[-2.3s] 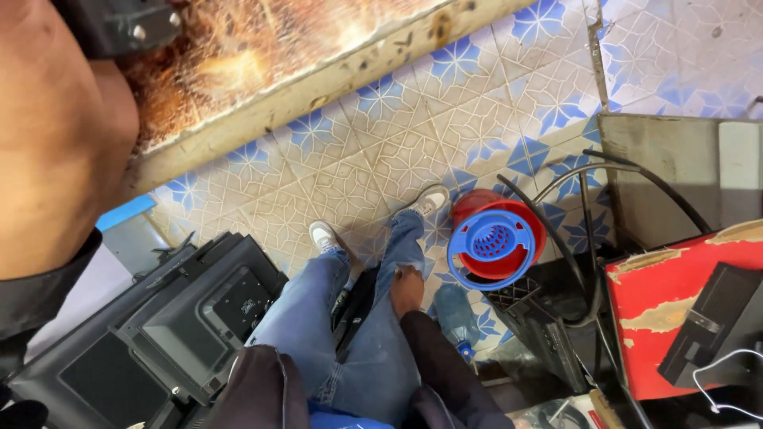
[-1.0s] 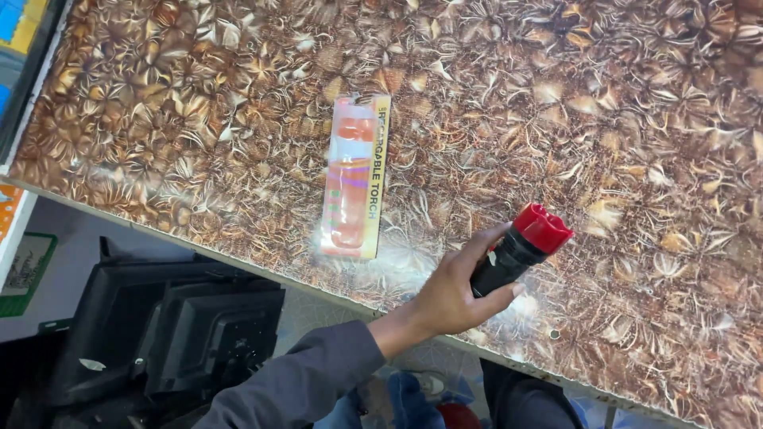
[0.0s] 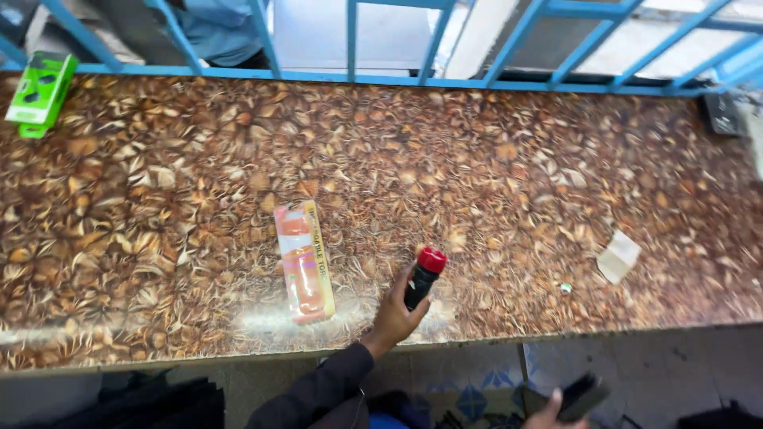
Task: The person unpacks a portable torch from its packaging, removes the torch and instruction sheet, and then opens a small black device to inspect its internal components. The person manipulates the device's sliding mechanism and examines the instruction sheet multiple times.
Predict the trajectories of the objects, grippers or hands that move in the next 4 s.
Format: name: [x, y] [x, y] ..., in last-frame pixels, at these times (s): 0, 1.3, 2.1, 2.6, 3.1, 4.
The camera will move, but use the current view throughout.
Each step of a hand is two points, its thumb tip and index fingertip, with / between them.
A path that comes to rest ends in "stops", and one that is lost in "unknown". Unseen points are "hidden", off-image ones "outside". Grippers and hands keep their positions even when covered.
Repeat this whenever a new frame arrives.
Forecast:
smaller black torch with red head: [423, 278] [466, 296] [401, 289] [383, 294] [403, 273] [408, 295]
black stapler: [578, 399] [548, 260] stops
left hand: [431, 298]/[418, 262] [470, 276]/[463, 280] [414, 291]/[395, 284] [397, 295]/[373, 286] [414, 287]/[397, 256] [413, 312]/[419, 279]
right hand: [559, 389]/[577, 411] [650, 305]/[646, 304] [617, 336]/[630, 329] [638, 336]/[663, 333] unknown

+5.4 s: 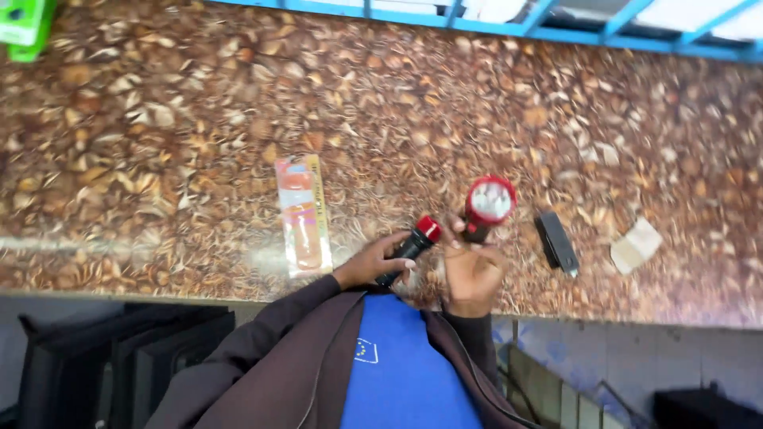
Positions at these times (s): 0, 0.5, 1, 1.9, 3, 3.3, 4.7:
torch blister pack with printed card: [304, 217] [304, 217] [304, 217] [304, 217] [311, 210] [324, 203] [319, 195]
smaller black torch with red head: [410, 249] [408, 248] [406, 248] [404, 230] [413, 235] [409, 235] [414, 218]
larger black torch with red head: [485, 209] [527, 178] [522, 171] stops
left hand: [414, 267]/[422, 236] [408, 264]/[422, 235] [408, 264]/[421, 236] [387, 239]/[398, 206] [312, 217]/[272, 180] [331, 205]/[285, 171] [344, 217]/[312, 183]
right hand: [470, 247]/[489, 214] [528, 186]/[554, 166] [523, 171]/[553, 141] [395, 240]/[398, 216] [400, 245]/[404, 240] [395, 249]/[395, 227] [401, 227]/[401, 214]

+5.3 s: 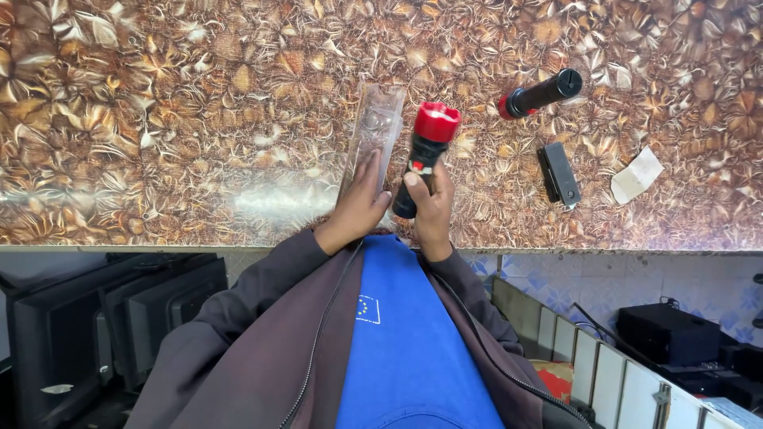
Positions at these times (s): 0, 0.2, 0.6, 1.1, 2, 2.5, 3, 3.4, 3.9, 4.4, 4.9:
torch blister pack with printed card: [373, 143] [376, 139] [378, 154] [387, 182] [342, 165] [334, 158] [350, 158] [337, 145] [328, 153] [328, 160] [332, 163]
smaller black torch with red head: [423, 156] [408, 151] [408, 137] [407, 142] [374, 154] [371, 159] [364, 150] [352, 135] hidden hidden hidden
larger black torch with red head: [539, 94] [539, 94] [539, 94] [539, 94] [539, 94] [539, 94] [539, 94] [539, 94] [539, 94] [520, 98] [521, 141]
left hand: [389, 196]/[379, 152] [403, 200]/[392, 154] [407, 205]/[404, 155] [358, 147]/[367, 136] [341, 141]/[348, 146] [335, 136]/[345, 137] [327, 133]/[352, 122] [305, 133]/[341, 114] [322, 148]/[335, 127] [323, 152]/[335, 149] [327, 153]/[340, 148]
right hand: [413, 174]/[411, 142] [406, 168]/[411, 134] [399, 140]/[406, 118] [403, 150]/[412, 125] [354, 161]/[384, 119] [357, 165]/[395, 121] [366, 156]/[383, 129] [362, 178]/[388, 132] [521, 107]/[535, 101] [538, 83]/[540, 88] [529, 140]/[509, 110]

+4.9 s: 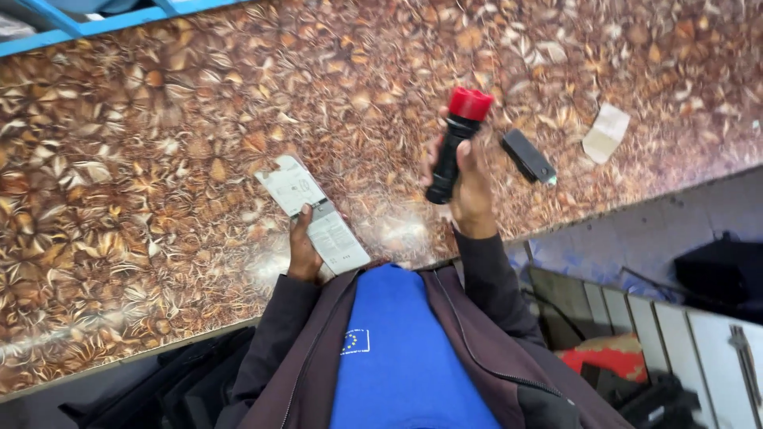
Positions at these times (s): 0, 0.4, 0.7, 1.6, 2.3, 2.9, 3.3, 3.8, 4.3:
torch blister pack with printed card: [314, 214] [313, 213] [315, 215] [311, 213] [308, 207] [319, 212] [317, 215] [316, 207] [322, 200]
larger black torch with red head: [457, 143] [446, 166] [409, 157] [380, 234] [341, 219] [332, 228] [324, 255] [326, 273] [322, 283]
left hand: [305, 208]/[317, 199] [305, 202]/[314, 190] [306, 205]/[315, 195] [308, 203]/[314, 196] [311, 201]/[319, 192] [315, 201]/[318, 189] [306, 205]/[314, 199] [307, 211]/[322, 188] [315, 204]/[326, 184]
right hand: [459, 142]/[436, 121] [433, 177]/[422, 155] [422, 152]/[400, 142] [380, 249]/[363, 212] [340, 250]/[334, 191] [332, 250]/[327, 204] [329, 280]/[313, 236] [331, 293]/[312, 251] [328, 303]/[306, 263]

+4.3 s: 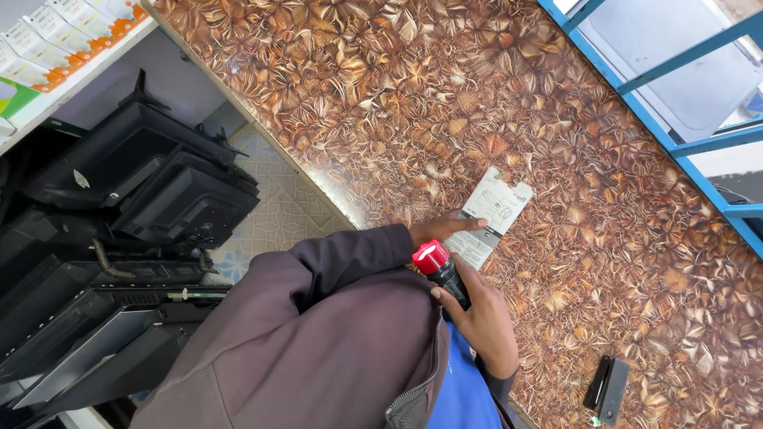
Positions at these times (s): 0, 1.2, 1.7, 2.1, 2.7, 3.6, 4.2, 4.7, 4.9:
torch blister pack with printed card: [483, 226] [476, 231] [471, 228] [467, 228] [468, 227] [477, 229] [482, 226] [502, 239] [502, 245]
larger black torch with red head: [442, 273] [548, 282] [580, 291] [651, 323] [648, 306] [628, 328] [643, 334] stops
left hand: [483, 225]/[495, 222] [489, 222]/[491, 219] [482, 221]/[485, 217] [478, 218]/[482, 216] [480, 217]/[481, 215] [493, 217]/[494, 216] [491, 216]/[500, 212] [517, 227]/[521, 232] [519, 244]/[516, 238]
right hand: [435, 290]/[451, 249] [538, 288]/[538, 275] [557, 307]/[587, 297] [632, 333]/[661, 338] [629, 321]/[651, 318] [627, 318]/[677, 333] [557, 278]/[559, 267] [522, 272]/[508, 259] [509, 274]/[505, 270]

